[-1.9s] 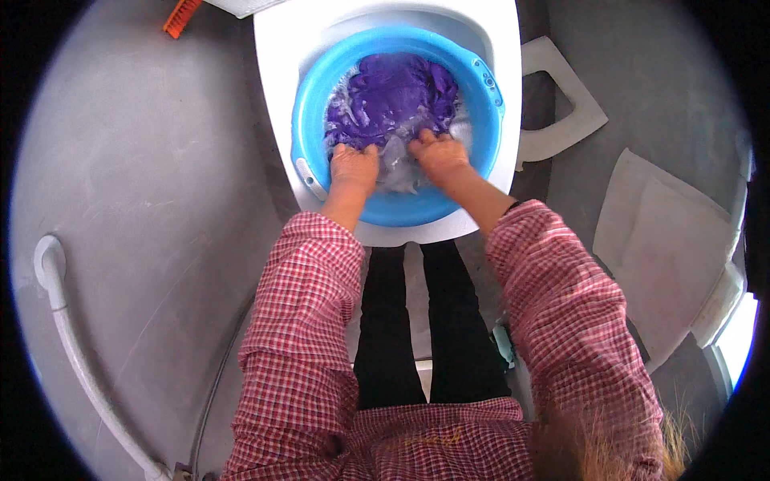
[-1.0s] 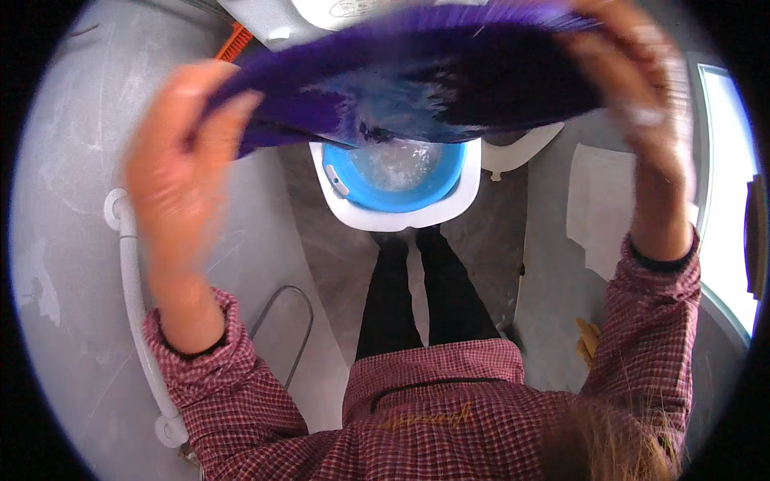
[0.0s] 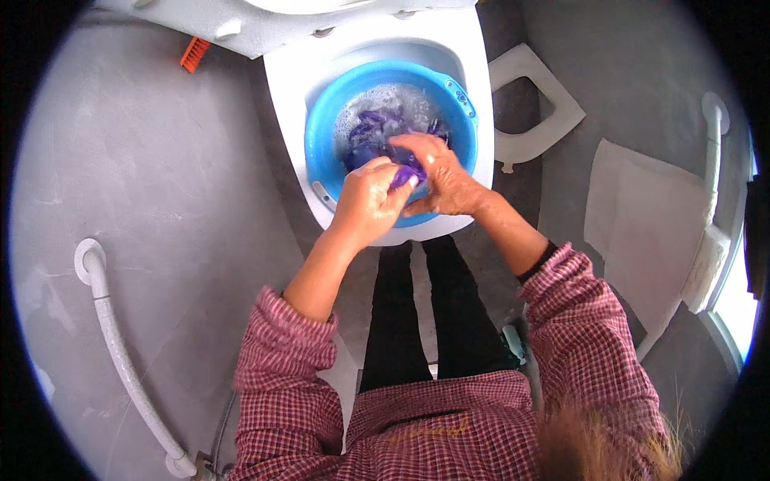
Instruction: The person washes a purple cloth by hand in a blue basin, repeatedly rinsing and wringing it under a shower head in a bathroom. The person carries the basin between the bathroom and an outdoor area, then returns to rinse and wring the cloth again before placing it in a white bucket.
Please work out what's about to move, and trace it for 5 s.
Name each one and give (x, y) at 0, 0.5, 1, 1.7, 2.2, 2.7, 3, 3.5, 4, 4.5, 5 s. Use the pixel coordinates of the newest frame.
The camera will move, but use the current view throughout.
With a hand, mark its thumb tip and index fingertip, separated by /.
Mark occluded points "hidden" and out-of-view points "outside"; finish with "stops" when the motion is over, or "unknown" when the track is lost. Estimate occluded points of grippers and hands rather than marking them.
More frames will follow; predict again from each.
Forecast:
purple cloth: (397, 156) (366, 140) (392, 190) (393, 172) (380, 169) (391, 142) (378, 161) (373, 176) (365, 166) (372, 194) (363, 229)
left hand: (412, 180)/(404, 182) (335, 127)/(337, 133) (371, 171)/(380, 156) (318, 168)/(392, 143) (395, 189)/(394, 176) (415, 175)/(383, 148) (343, 174)/(395, 164) (390, 192)/(399, 188) (394, 163)/(385, 153) (341, 175)/(332, 177) (405, 296)/(396, 303)
right hand: (411, 197)/(395, 146) (398, 178)/(398, 143) (366, 263)/(356, 236) (460, 126)/(406, 114) (353, 121)/(358, 113) (377, 127)/(399, 107) (433, 104)/(404, 83) (343, 150)/(346, 130) (354, 133)/(352, 116) (427, 146)/(384, 153) (307, 216)/(322, 216)

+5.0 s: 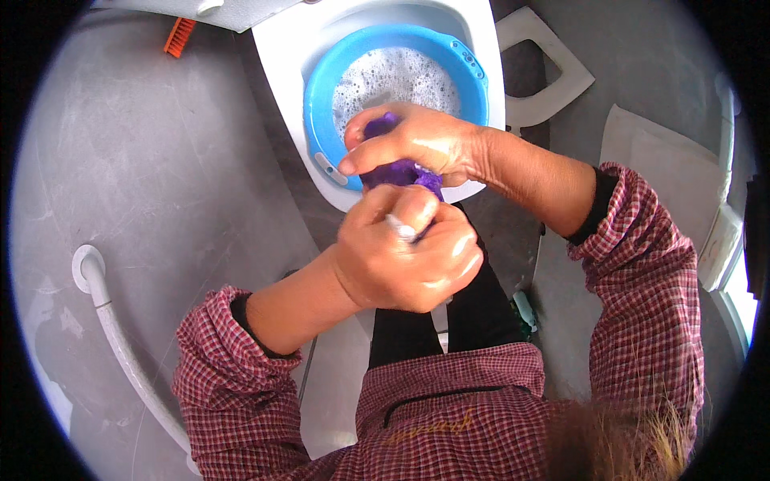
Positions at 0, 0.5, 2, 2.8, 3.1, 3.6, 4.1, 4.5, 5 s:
purple cloth: (401, 174) (388, 182) (326, 73) (348, 54) (615, 235) (637, 140) (664, 208) (667, 345) (671, 328)
blue plastic basin: (396, 108) (396, 108) (397, 109) (406, 158) (472, 221) (510, 235) (508, 346) (558, 394) (565, 410)
left hand: (449, 245)/(442, 252) (444, 204)/(442, 194) (340, 98)/(334, 89) (351, 123)/(351, 77) (569, 292)/(546, 255) (624, 139)/(625, 152) (645, 201)/(656, 214) (659, 344)/(659, 347) (656, 338)/(664, 328)
right hand: (339, 164)/(353, 165) (341, 162)/(353, 165) (458, 161)/(458, 165) (470, 268)/(466, 239) (483, 354)/(482, 344) (428, 298)/(444, 298) (452, 391)/(452, 381) (530, 427)/(530, 419) (540, 435)/(538, 427)

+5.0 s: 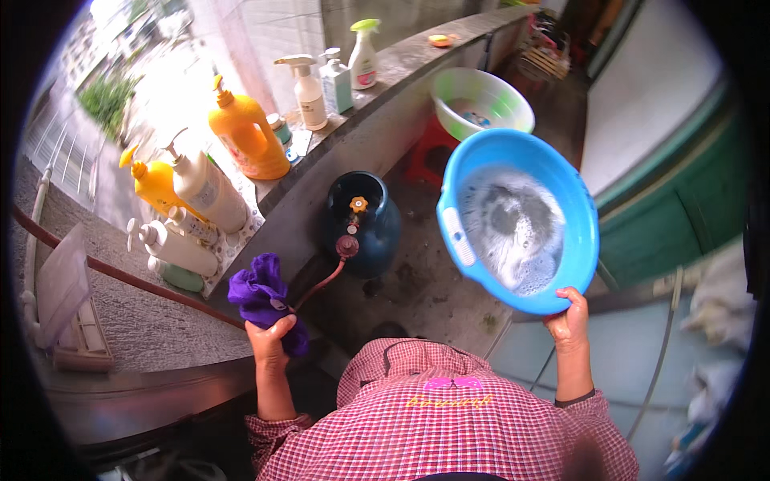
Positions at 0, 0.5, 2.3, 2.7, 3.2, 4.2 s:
purple cloth: (263, 297) (288, 226) (389, 202) (404, 203) stops
blue plastic basin: (519, 221) (498, 86) (337, 78) (306, 80) (355, 77) (340, 90)
left hand: (292, 319)/(277, 301) (316, 235)/(300, 229) (406, 189)/(392, 204) (419, 191)/(407, 205) stops
right hand: (558, 293)/(554, 276) (539, 122)/(537, 117) (351, 64)/(350, 65) (322, 68)/(322, 71) (374, 64)/(374, 65) (348, 76)/(338, 71)

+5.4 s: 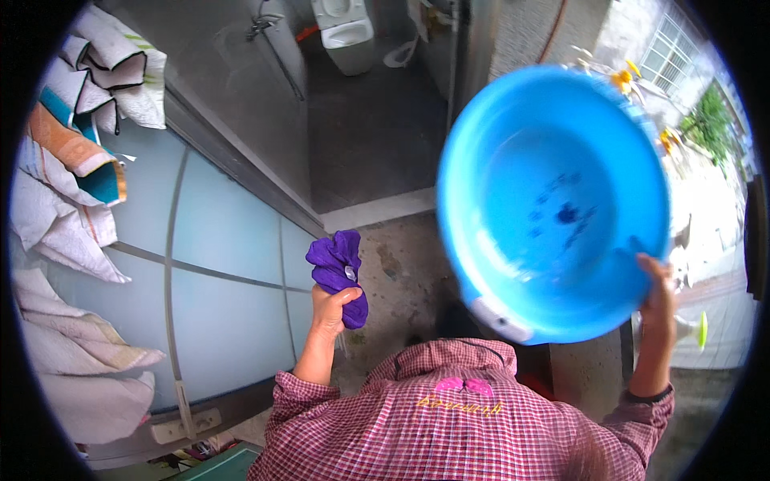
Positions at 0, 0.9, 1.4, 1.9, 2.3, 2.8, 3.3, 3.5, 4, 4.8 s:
purple cloth: (338, 271) (383, 112) (354, 51) (330, 41) (322, 44) (328, 46) (334, 51) stops
blue plastic basin: (553, 207) (384, 109) (357, 49) (331, 40) (323, 44) (329, 46) (335, 50) stops
left hand: (357, 290)/(351, 275) (310, 87)/(308, 87) (280, 37)/(271, 46) (272, 40)/(276, 44) stops
right hand: (644, 261)/(642, 248) (413, 125)/(413, 129) (370, 57)/(376, 62) (345, 44)/(347, 48) (338, 47)/(340, 50) (341, 50)/(343, 53) (344, 54)/(347, 58) (345, 56)/(347, 60) (348, 53)/(352, 56) (350, 50)/(353, 53)

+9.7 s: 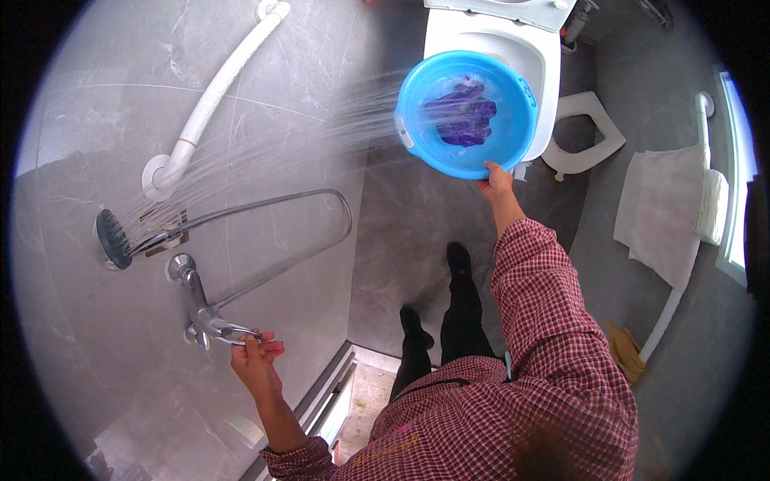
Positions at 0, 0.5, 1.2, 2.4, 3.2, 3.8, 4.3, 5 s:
purple cloth: (463, 114) (464, 115) (464, 115) (465, 116) (465, 116) (468, 130) (411, 272) (341, 466)
blue plastic basin: (466, 115) (466, 116) (466, 116) (466, 116) (468, 114) (476, 139) (431, 280) (340, 463)
left hand: (247, 334)/(254, 330) (246, 333)/(255, 331) (247, 334)/(255, 331) (247, 334)/(255, 332) (250, 335)/(258, 334) (311, 344)/(310, 343) (395, 369)/(387, 348) (376, 478)/(370, 470)
right hand: (485, 159)/(488, 157) (487, 158)/(490, 157) (487, 159)/(489, 157) (485, 160)/(490, 155) (488, 160)/(493, 153) (507, 188)/(511, 174) (499, 314)/(495, 283) (332, 452)/(339, 441)

